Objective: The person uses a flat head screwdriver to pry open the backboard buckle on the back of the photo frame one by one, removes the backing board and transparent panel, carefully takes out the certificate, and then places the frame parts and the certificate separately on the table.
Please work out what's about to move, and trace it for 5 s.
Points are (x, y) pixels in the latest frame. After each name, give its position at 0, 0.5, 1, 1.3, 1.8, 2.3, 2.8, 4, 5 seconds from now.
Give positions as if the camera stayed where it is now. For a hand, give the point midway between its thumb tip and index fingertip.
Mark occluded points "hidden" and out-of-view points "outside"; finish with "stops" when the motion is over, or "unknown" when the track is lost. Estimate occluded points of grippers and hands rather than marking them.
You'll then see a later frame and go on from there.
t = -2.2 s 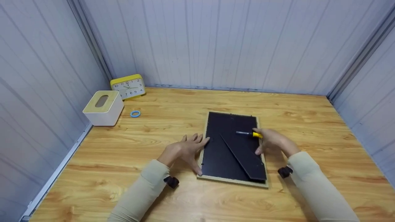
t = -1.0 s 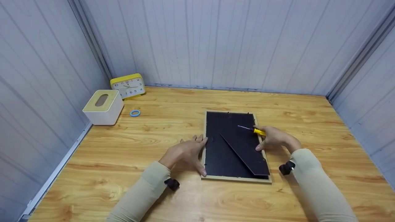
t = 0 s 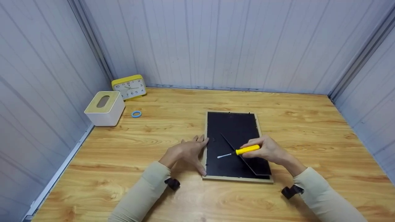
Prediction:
yellow-handled screwdriver: (239, 151) (231, 159) (227, 160) (221, 155) (205, 148) (219, 147) (230, 114) (225, 114) (219, 108)
right hand: (240, 152) (230, 160) (228, 159) (218, 155) (204, 151) (216, 148) (229, 115) (225, 114) (217, 109)

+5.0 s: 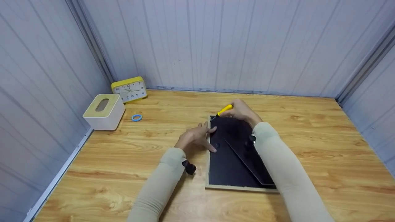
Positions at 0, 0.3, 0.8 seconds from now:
yellow-handled screwdriver: (222, 112) (216, 106) (210, 105)
right hand: (219, 113) (212, 110) (206, 108)

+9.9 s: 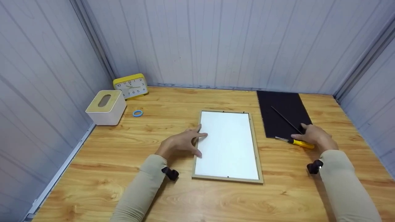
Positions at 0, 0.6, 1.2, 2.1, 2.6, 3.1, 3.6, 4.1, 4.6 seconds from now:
wooden photo frame: (226, 146) (226, 146) (227, 146) (223, 157) stops
red-bordered paper certificate: (226, 145) (226, 145) (226, 145) (223, 157) (222, 156) (222, 156) (222, 156) (220, 152) (222, 151)
right hand: (296, 128) (299, 125) (255, 137) (243, 160) (241, 164) (240, 163) (240, 161) (237, 149) (243, 142)

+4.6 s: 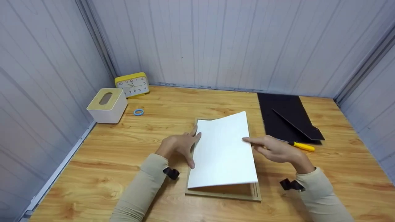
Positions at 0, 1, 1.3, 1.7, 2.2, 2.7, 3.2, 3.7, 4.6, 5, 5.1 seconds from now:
red-bordered paper certificate: (223, 151) (220, 141) (232, 116) (241, 113) (256, 83) (240, 98) (232, 104) (228, 106) stops
right hand: (244, 143) (244, 133) (252, 125) (253, 126) (260, 106) (240, 106) (227, 111) (229, 111) (224, 116) (231, 113) (237, 115)

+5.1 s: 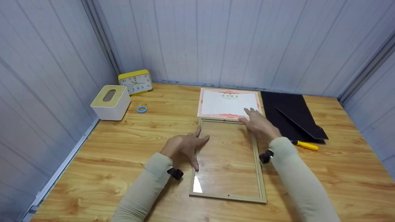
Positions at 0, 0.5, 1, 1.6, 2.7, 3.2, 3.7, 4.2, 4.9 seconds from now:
transparent panel: (228, 159) (228, 159) (229, 155) (228, 156) (223, 156) (220, 152) (207, 137) (175, 102) (174, 103)
left hand: (203, 151) (204, 151) (203, 150) (201, 138) (198, 129) (203, 133) (192, 123) (156, 93) (160, 100)
right hand: (240, 113) (252, 140) (253, 133) (251, 139) (247, 142) (249, 138) stops

